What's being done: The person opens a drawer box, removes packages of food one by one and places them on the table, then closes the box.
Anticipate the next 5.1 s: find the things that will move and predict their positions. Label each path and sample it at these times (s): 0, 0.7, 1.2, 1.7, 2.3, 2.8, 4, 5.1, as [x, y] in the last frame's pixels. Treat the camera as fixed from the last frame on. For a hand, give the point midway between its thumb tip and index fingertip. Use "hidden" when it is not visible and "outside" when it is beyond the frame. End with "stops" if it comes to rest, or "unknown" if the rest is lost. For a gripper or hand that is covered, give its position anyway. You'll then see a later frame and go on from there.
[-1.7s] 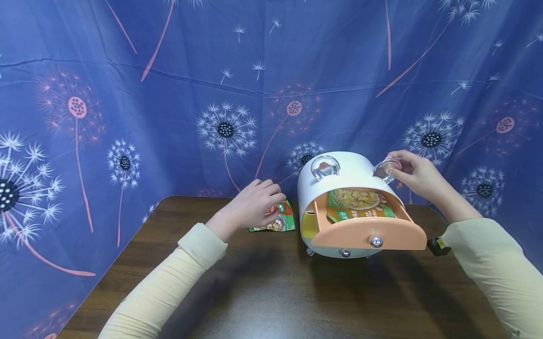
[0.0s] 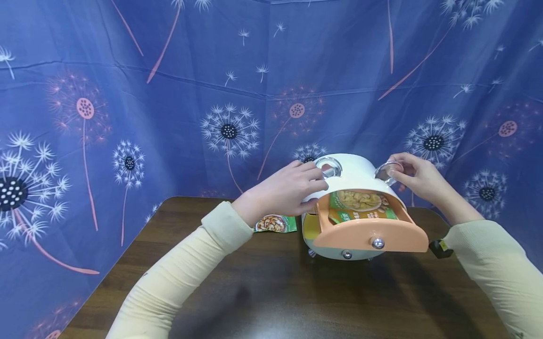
green and orange food packet with yellow dish picture: [360, 206] [360, 206] [360, 206] [360, 206] [385, 208] [381, 205] [387, 208] [385, 198]
left hand: [327, 196] [354, 202] [370, 211] [380, 222] [387, 226] [383, 224] [386, 221] [384, 211]

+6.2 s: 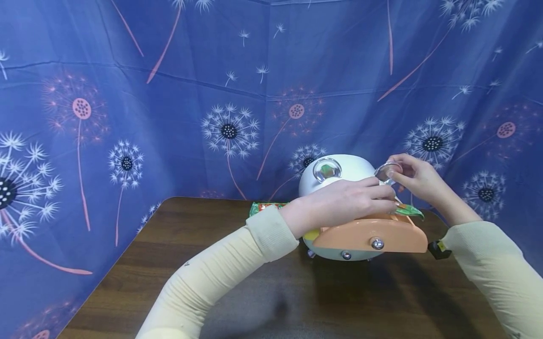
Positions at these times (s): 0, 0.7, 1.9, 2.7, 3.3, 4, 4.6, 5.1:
green and orange food packet with yellow dish picture: [402, 208] [405, 210] [392, 204] [359, 192] [333, 187] [313, 185] [293, 187] [279, 187]
left hand: [395, 214] [396, 211] [383, 208] [349, 195] [326, 194] [309, 194] [295, 199] [284, 199]

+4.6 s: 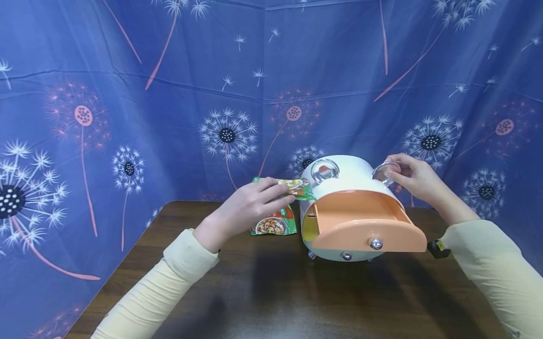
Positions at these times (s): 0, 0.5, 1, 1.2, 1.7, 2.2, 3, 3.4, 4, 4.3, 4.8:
green and orange food packet with yellow dish picture: [289, 187] [275, 188] [266, 191] [261, 191] [254, 191] [250, 190] [248, 191] [248, 191] [246, 193] [242, 195] [238, 200]
left hand: [291, 199] [281, 200] [269, 200] [265, 200] [257, 199] [251, 198] [248, 199] [248, 198] [246, 200] [241, 202] [237, 206]

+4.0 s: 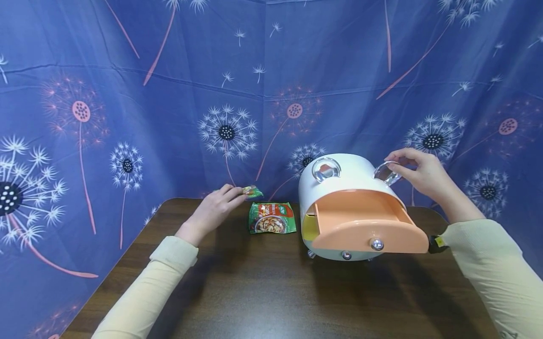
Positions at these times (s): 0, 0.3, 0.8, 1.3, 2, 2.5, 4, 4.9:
green and orange food packet with yellow dish picture: [245, 192] [241, 194] [238, 198] [237, 202] [238, 210] [234, 209] [224, 212] [231, 221]
left hand: [246, 198] [241, 200] [236, 204] [235, 207] [235, 214] [232, 218] [231, 233] [242, 226]

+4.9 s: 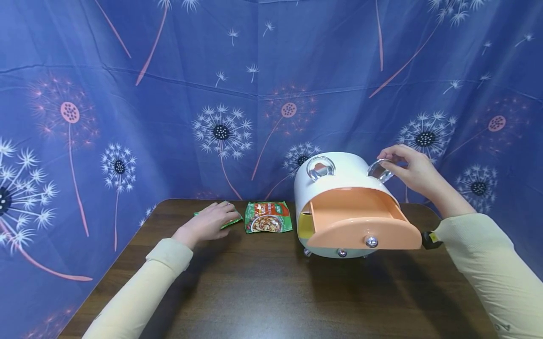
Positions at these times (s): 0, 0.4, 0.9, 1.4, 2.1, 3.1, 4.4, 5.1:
left hand: [238, 226] [242, 223] [249, 221] [258, 219] [272, 216] [297, 217] [356, 240] [383, 249]

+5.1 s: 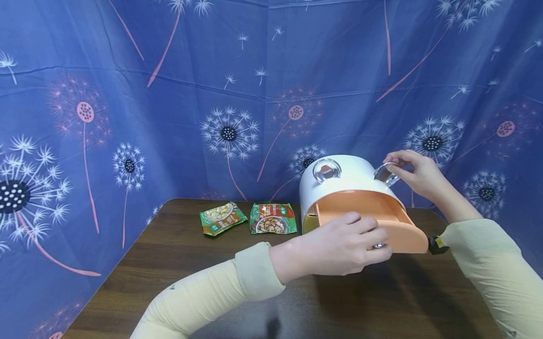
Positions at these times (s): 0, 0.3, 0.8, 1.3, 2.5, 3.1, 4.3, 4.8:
peach drawer with silver knob: [367, 221] [367, 221] [367, 221] [366, 220] [363, 219] [363, 219] [361, 215] [359, 211]
left hand: [389, 252] [400, 258] [402, 256] [397, 246] [392, 238] [389, 240] [386, 233] [382, 229]

